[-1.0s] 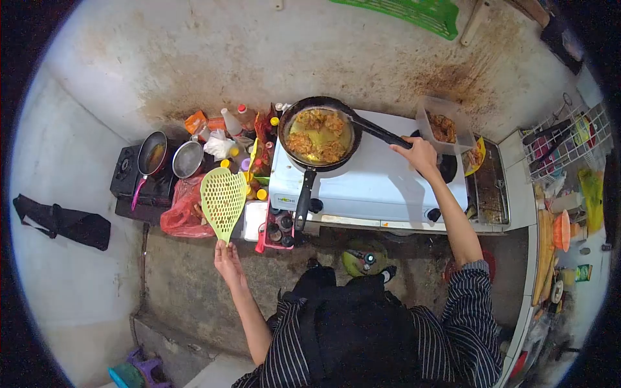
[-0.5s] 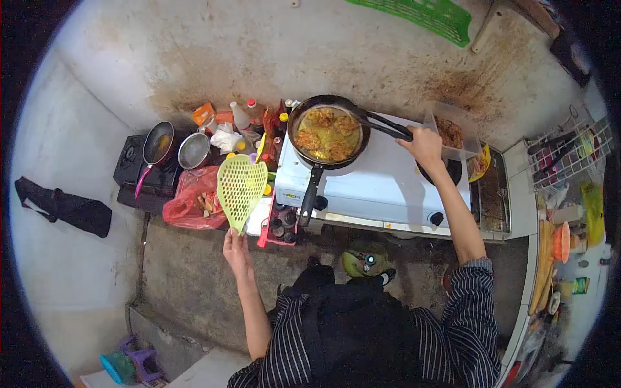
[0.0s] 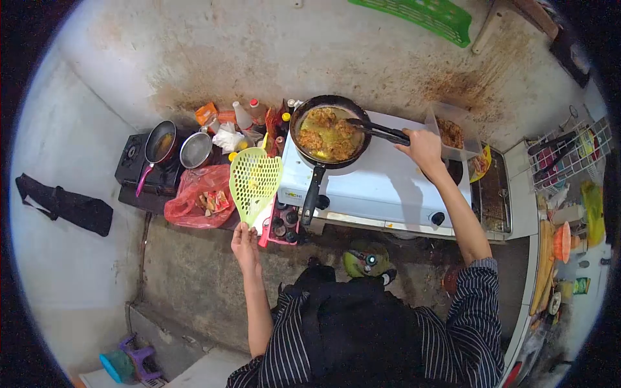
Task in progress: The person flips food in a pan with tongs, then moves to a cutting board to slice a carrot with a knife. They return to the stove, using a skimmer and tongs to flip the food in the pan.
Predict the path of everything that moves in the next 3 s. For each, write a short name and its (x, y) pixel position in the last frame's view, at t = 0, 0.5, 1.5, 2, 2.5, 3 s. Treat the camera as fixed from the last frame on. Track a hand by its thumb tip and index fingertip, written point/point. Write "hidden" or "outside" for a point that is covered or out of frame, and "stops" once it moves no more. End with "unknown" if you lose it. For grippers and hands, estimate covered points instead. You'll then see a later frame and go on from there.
light green plastic skimmer: (254, 182) (250, 181) (241, 189) (248, 184) (273, 165) (412, 181)
black kitchen tongs: (381, 131) (380, 149) (372, 150) (371, 154) (393, 150) (506, 181)
left hand: (242, 224)/(245, 221) (239, 223)/(241, 220) (234, 229)/(235, 226) (238, 226)/(238, 219) (257, 210)/(258, 207) (386, 213)/(386, 211)
right hand: (398, 148)/(406, 135) (400, 168)/(408, 151) (392, 166)/(399, 148) (390, 170)/(397, 151) (410, 178)/(422, 169) (502, 215)/(495, 215)

